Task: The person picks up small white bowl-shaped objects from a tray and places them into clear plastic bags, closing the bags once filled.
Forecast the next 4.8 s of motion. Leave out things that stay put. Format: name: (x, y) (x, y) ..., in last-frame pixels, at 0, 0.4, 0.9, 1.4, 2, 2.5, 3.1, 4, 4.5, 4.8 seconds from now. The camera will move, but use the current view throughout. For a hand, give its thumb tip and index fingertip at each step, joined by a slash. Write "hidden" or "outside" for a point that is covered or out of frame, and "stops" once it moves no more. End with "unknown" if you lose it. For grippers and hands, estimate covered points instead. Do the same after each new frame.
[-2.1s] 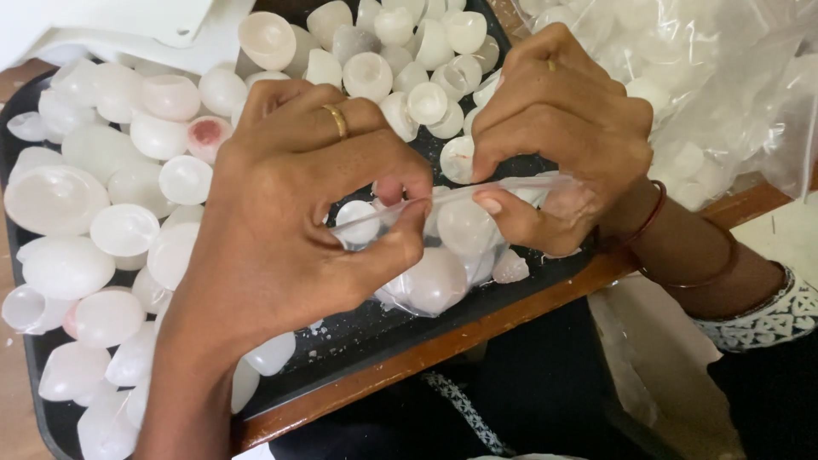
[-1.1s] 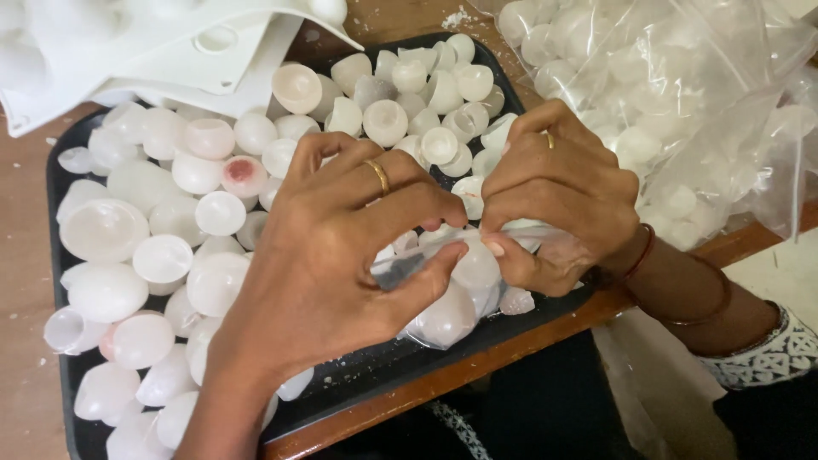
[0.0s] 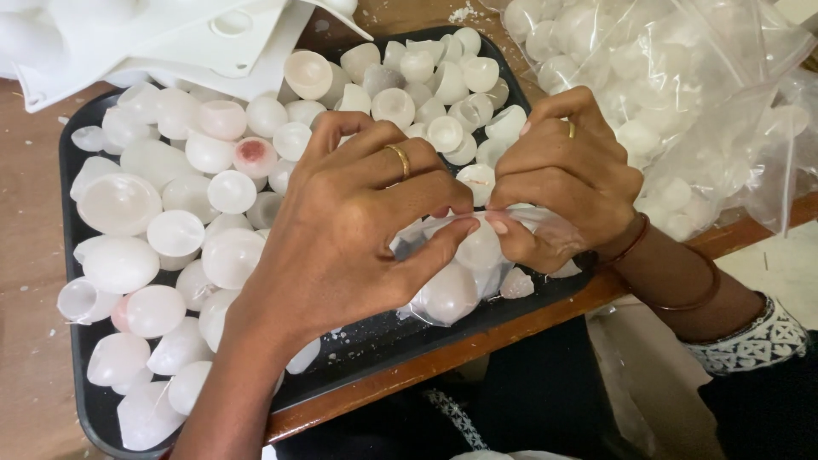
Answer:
clear zip bag of white bowls: (463, 264) (459, 263) (460, 254) (455, 255) (443, 249) (451, 278) (447, 330) (470, 307) (486, 300) (479, 300)
left hand: (467, 223)/(454, 216) (466, 224)/(453, 217) (462, 221)/(453, 206) (454, 217)/(450, 198) (430, 212)/(417, 206) (381, 279)/(372, 255) (433, 335)/(418, 315) (460, 314)/(452, 319) (477, 305)/(476, 299) (455, 299)/(463, 301)
right hand: (493, 202)/(504, 199) (492, 210)/(506, 199) (486, 221)/(499, 198) (470, 238)/(496, 211) (500, 194)/(512, 183) (490, 256)/(506, 202) (447, 321)/(464, 315) (466, 312)/(490, 298) (482, 286)/(504, 283) (492, 287)/(504, 281)

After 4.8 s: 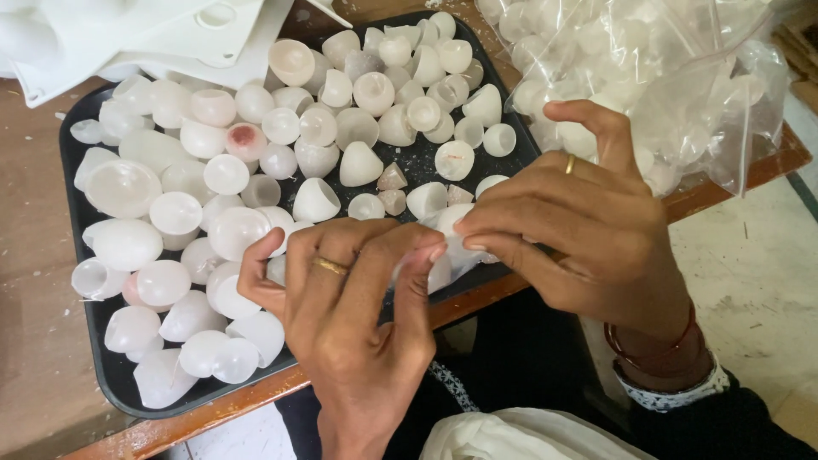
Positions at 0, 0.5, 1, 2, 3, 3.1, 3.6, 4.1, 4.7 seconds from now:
clear zip bag of white bowls: (450, 248) (454, 249) (426, 259) (458, 246) (437, 281) (437, 279) (432, 255) (426, 274) (411, 271)
left hand: (427, 247)/(433, 247) (423, 249)/(429, 245) (416, 259)/(407, 260) (402, 258)/(382, 246) (425, 265)/(416, 272) (421, 259)/(409, 271) (364, 251)/(361, 258) (398, 246)/(388, 258) (344, 243)/(331, 265)
right hand: (462, 238)/(472, 230) (460, 231)/(477, 227) (434, 252)/(455, 235) (539, 200)/(554, 190) (419, 278)/(440, 251) (414, 270)/(438, 240) (492, 188)/(500, 181) (429, 263)/(441, 228) (470, 232)/(484, 217)

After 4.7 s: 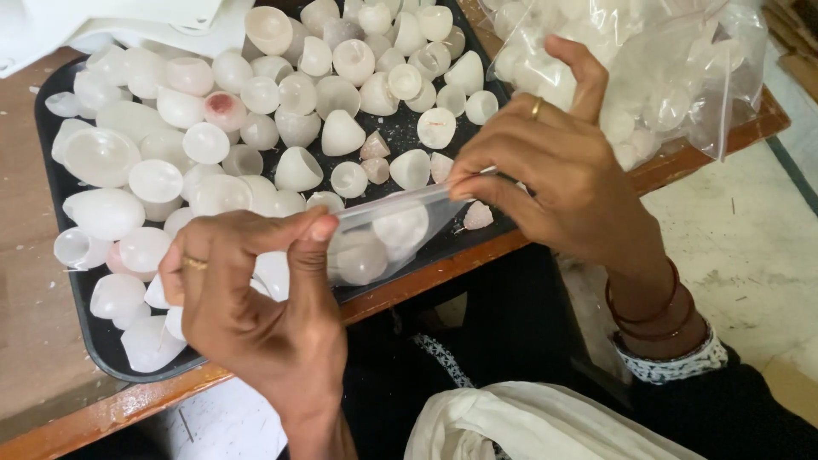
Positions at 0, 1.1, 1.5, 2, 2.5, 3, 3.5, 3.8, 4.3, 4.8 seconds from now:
clear zip bag of white bowls: (386, 236) (392, 229) (388, 193) (377, 145) (379, 161) (389, 180) (360, 162) (348, 141) (340, 139) (373, 137)
left hand: (316, 207)/(303, 228) (329, 221)/(317, 232) (307, 183)/(309, 212) (352, 207)/(353, 168) (370, 218)/(375, 188) (413, 233)/(378, 184) (363, 208)/(348, 173) (341, 188)/(321, 153) (343, 178)/(332, 152) (383, 210)/(308, 156)
right hand: (447, 199)/(461, 184) (480, 170)/(489, 166) (457, 258)/(441, 126) (467, 178)/(431, 151) (478, 178)/(435, 129) (495, 171)/(407, 162) (446, 201)/(412, 149) (436, 196)/(417, 148) (405, 175)/(391, 137) (448, 172)/(428, 142)

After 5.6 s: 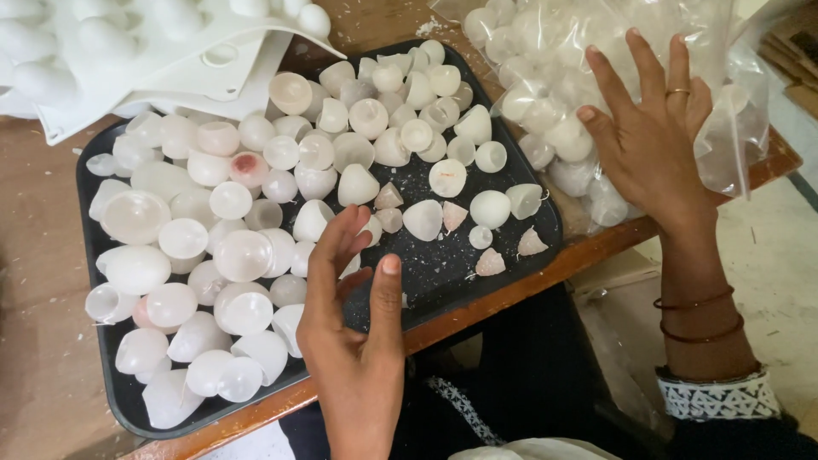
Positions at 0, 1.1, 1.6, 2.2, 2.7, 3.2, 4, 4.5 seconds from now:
clear zip bag of white bowls: (582, 102) (582, 121) stops
clear zip bag: hidden hidden (650, 356) (745, 218) (469, 252) (410, 238) (392, 269) (429, 276)
left hand: (391, 255)/(350, 213) (400, 262)/(390, 233) (411, 267)/(405, 238) (437, 273)/(447, 252) (421, 299)/(415, 244) (381, 283)/(360, 267) (394, 292)/(323, 259) (398, 349)/(411, 264)
right hand: (579, 112)/(587, 58) (638, 326)/(648, 318) (684, 354)/(689, 328) (791, 233)/(780, 224) (554, 239)/(535, 233) (502, 212)/(539, 185) (431, 285)/(425, 275) (504, 267)/(473, 271)

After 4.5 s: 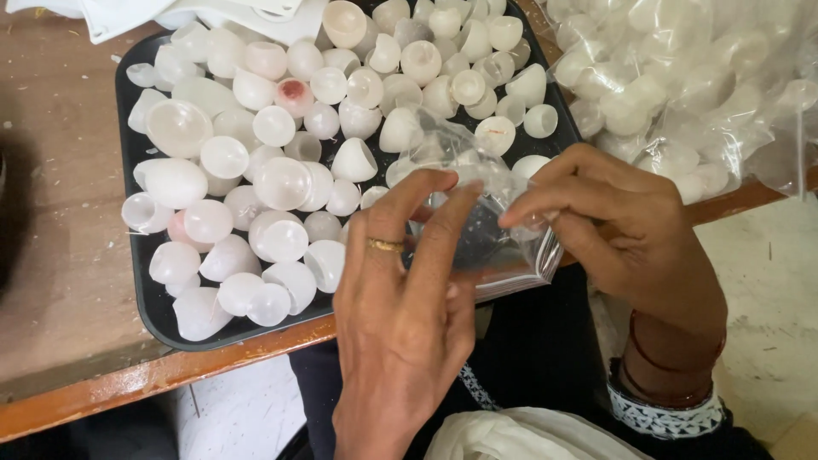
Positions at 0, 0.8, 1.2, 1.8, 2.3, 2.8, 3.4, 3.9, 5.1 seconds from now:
clear zip bag: (479, 217) (488, 201) (495, 181) (498, 175) (510, 204) (535, 199) (573, 195) (549, 243) (558, 205)
small white bowl: (291, 284) (291, 284) (291, 284) (309, 273) (519, 142) (534, 197) hidden hidden hidden
pair of small white bowls: (294, 184) (294, 184) (294, 184) (294, 184) (294, 184) (294, 184) (294, 184) (294, 184) (652, 104)
left hand: (441, 284)/(474, 195) (481, 224)/(467, 162) (486, 218)/(467, 151) (476, 216)/(461, 168) (478, 210)/(473, 150) (504, 219)/(497, 133) (531, 245)/(501, 144) (496, 286)/(468, 182) (509, 231)/(493, 137)
right hand: (552, 221)/(522, 220) (530, 225)/(511, 184) (343, 286)/(302, 270) (333, 276)/(320, 250) (545, 200)/(513, 107) (572, 217)/(570, 115) (603, 103)/(586, 65) (344, 198)/(266, 168) (677, 106)/(576, 56)

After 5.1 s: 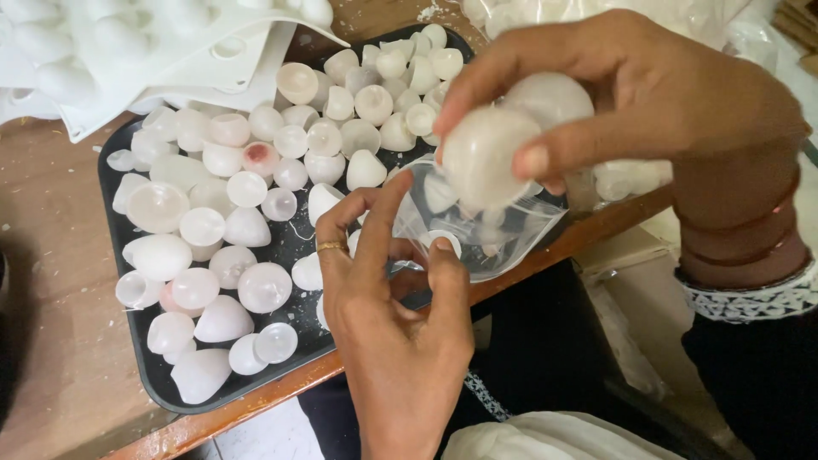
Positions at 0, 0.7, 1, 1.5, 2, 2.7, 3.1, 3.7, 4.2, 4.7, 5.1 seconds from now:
clear zip bag: (476, 224) (465, 212) (467, 215) (451, 196) (436, 224) (461, 223) (461, 230) (417, 201) (488, 179) (478, 210) (432, 227)
pair of small white bowls: (514, 138) (519, 186) (473, 208) (414, 238) (370, 260) (395, 254) hidden hidden hidden hidden hidden
small white bowl: (373, 103) (373, 103) (373, 103) (373, 103) (373, 103) (373, 103) (395, 128) (496, 223) (492, 216) (488, 217) (450, 237)
left hand: (440, 251)/(412, 175) (452, 238)/(414, 161) (451, 246)/(412, 169) (454, 239)/(383, 157) (480, 237)/(420, 156) (540, 261)/(476, 171) (490, 294)/(433, 193) (440, 239)/(381, 157) (472, 213)/(402, 150) (430, 236)/(417, 204) (385, 239)/(377, 205)
right hand: (530, 138)/(457, 106) (517, 245)/(458, 155) (496, 209)/(469, 165) (383, 153)/(362, 159) (507, 160)/(473, 145) (377, 135)/(352, 107) (392, 136)/(371, 116) (539, 205)/(472, 152) (586, 188)/(565, 170) (554, 184)/(539, 148) (524, 189)/(524, 178)

